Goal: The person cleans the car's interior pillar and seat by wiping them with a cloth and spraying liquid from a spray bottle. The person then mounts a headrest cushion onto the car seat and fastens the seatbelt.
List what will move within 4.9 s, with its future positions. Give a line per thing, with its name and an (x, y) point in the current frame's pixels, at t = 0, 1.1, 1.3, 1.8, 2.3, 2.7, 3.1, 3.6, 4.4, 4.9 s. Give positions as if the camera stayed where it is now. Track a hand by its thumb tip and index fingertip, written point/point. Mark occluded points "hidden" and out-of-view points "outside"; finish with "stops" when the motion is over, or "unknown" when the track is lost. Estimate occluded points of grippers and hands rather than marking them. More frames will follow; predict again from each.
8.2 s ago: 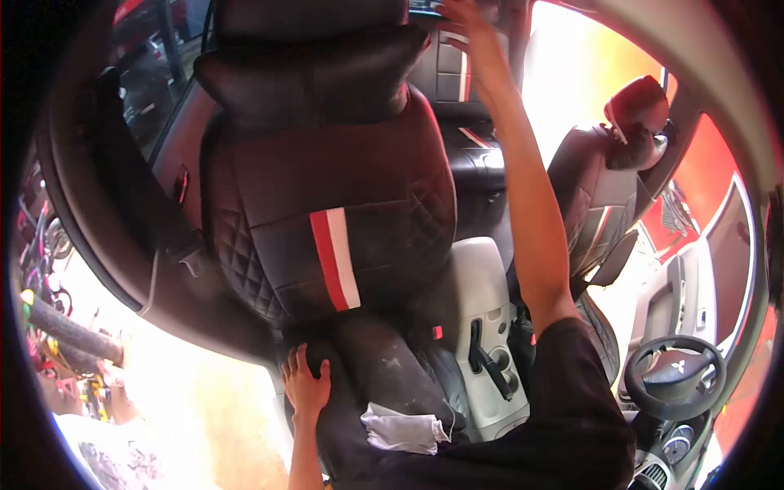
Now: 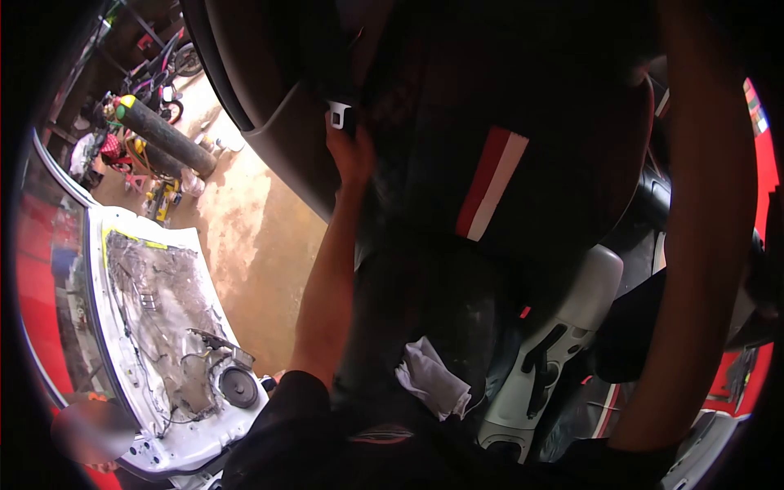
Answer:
black seatbelt with metal latch plate: hidden (382, 180) (382, 179) (377, 172) (469, 230) (520, 290) (500, 301) (495, 292) stops

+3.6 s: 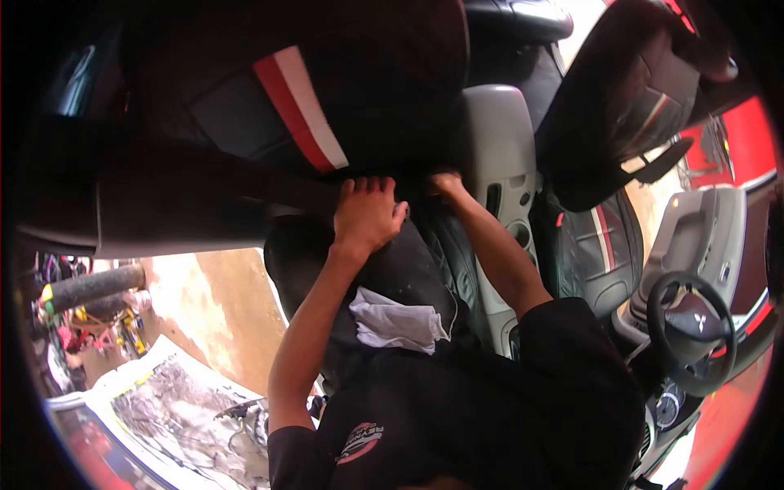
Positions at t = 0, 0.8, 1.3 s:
right hand: (423, 190)/(427, 184) (430, 178)/(434, 185) (435, 171)/(432, 174)

